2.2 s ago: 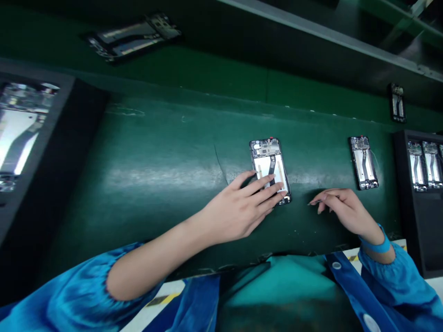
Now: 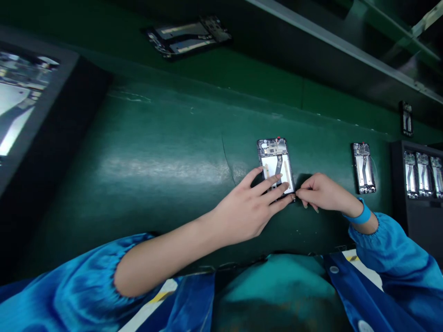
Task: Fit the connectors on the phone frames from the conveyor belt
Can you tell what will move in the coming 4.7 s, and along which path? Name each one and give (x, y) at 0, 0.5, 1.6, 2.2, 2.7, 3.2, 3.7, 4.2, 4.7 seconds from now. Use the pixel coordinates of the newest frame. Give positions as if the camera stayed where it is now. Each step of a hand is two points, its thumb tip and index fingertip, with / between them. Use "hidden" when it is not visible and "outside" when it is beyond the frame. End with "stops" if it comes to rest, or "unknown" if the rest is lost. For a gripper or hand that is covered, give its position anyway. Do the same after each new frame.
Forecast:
open phone frame with flex cable: (276, 171) (298, 80) (341, 66) stops
open phone frame with flex cable: (188, 37) (188, 37) (274, 183) (277, 189) (278, 186) (274, 192) (276, 197) stops
left hand: (273, 213)/(292, 199) (299, 115)/(307, 105) (273, 164)/(263, 138) (283, 163)/(284, 150) (284, 165)/(288, 153) (275, 179)/(265, 174) (294, 185)/(287, 188) (298, 189)/(292, 191) (299, 191)/(292, 195)
right hand: (298, 195)/(305, 208) (302, 177)/(306, 194) (299, 176)/(302, 190) (293, 168)/(297, 178) (292, 173)/(298, 184) (297, 197)/(310, 200) (290, 209)/(307, 208) (300, 191)/(307, 206) (300, 191)/(309, 206)

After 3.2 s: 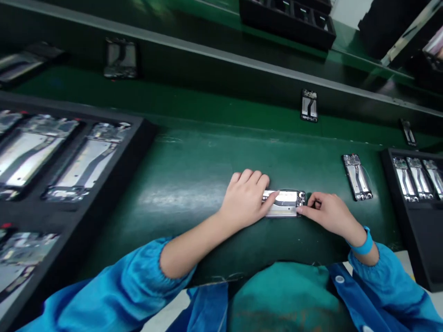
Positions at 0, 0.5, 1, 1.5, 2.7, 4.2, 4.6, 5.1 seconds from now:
left hand: (276, 193)/(268, 190) (293, 197)/(288, 201) (297, 200)/(292, 203) (298, 202)/(293, 207) (294, 197)/(294, 202) (292, 220)/(297, 203) (293, 229)/(302, 201) (294, 227)/(300, 201)
right hand: (298, 208)/(312, 211) (293, 221)/(309, 219) (300, 203)/(308, 217) (301, 203)/(309, 216) (301, 203)/(307, 214) (318, 192)/(311, 197) (312, 199)/(317, 213) (305, 196)/(312, 209)

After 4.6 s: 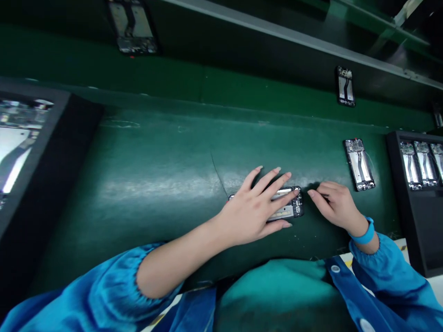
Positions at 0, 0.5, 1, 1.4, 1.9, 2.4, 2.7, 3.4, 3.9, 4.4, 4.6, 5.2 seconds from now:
open phone frame with flex cable: (267, 205) (268, 204) (262, 196) (272, 189) stops
left hand: (289, 223)/(298, 194) (290, 222)/(297, 193) (287, 219)/(294, 194) (271, 232)/(285, 217) (268, 230)/(285, 216) (269, 230)/(288, 216) (269, 231)/(288, 217) (269, 231)/(288, 217) (269, 231)/(288, 217) (269, 231)/(287, 217) (269, 231)/(287, 217) (267, 226)/(286, 213)
right hand: (309, 192)/(315, 205) (302, 188)/(309, 202) (307, 188)/(310, 206) (311, 218)/(306, 232) (306, 174)/(303, 186) (290, 178)/(296, 190) (289, 177)/(294, 190) (289, 177)/(294, 189) (290, 179)/(295, 192) (294, 216)/(300, 233) (293, 211)/(298, 228) (295, 211)/(300, 228)

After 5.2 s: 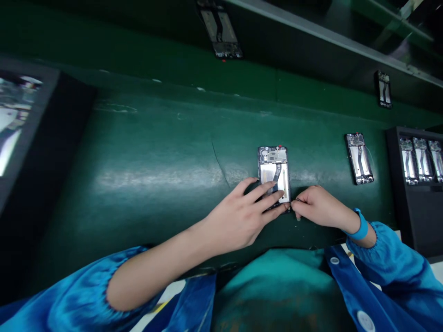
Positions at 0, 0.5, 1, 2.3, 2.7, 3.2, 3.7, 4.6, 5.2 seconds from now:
open phone frame with flex cable: (275, 179) (310, 65) stops
open phone frame with flex cable: (220, 31) (220, 31) (242, 39) (259, 179) stops
left hand: (268, 218)/(286, 206) (283, 93)/(282, 77) (256, 55)/(243, 50) (287, 175)/(292, 160) (284, 171)/(280, 177) (284, 172)/(280, 178) (282, 173)/(279, 181) (286, 165)/(284, 170) (281, 197)/(288, 176)
right hand: (295, 204)/(300, 221) (301, 177)/(301, 193) (300, 177)/(299, 194) (288, 187)/(298, 197) (288, 186)/(298, 200) (287, 179)/(297, 192) (290, 180)/(298, 189) (290, 177)/(301, 190) (299, 176)/(301, 183)

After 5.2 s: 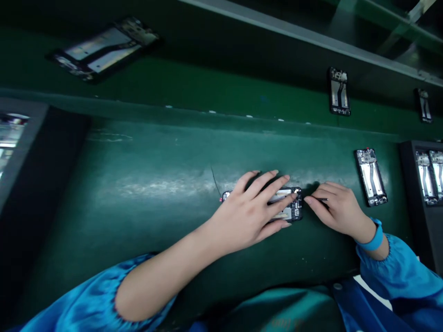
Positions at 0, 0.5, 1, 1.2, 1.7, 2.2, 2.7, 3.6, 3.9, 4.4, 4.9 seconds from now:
open phone frame with flex cable: (262, 206) (261, 207) (262, 206) (262, 208) (250, 189) (260, 182) stops
thin dark pick tool: (319, 199) (313, 192) (314, 183) (319, 180) (314, 220) hidden hidden hidden hidden hidden hidden
left hand: (288, 223)/(294, 197) (288, 222)/(296, 195) (288, 219)/(292, 197) (297, 221)/(295, 194) (276, 226)/(284, 206) (270, 228)/(286, 207) stops
right hand: (307, 199)/(309, 205) (300, 191)/(302, 201) (302, 182)/(306, 198) (307, 179)/(308, 195) (305, 217)/(310, 237) (290, 154)/(292, 170) (276, 168)/(284, 177) (275, 163)/(280, 172) stops

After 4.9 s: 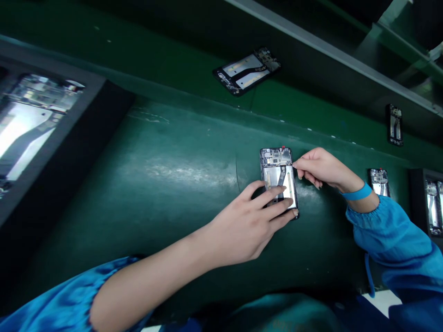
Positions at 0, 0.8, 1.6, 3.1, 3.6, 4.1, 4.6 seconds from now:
open phone frame with flex cable: (279, 184) (279, 183) (280, 184) (282, 185) (353, 109) (364, 114) (364, 114)
open phone frame with flex cable: (248, 71) (248, 71) (248, 71) (248, 71) (248, 71) (308, 137) (308, 219)
left hand: (279, 230)/(298, 215) (278, 229)/(298, 215) (278, 230)/(298, 217) (275, 226)/(297, 214) (326, 129)/(333, 116) (300, 157)/(284, 122) (302, 203)/(305, 182)
right hand: (294, 169)/(299, 177) (293, 168)/(301, 178) (296, 175)/(302, 184) (303, 209)/(311, 223) (320, 190)/(320, 209) (326, 184)/(322, 201) (321, 206)/(329, 208)

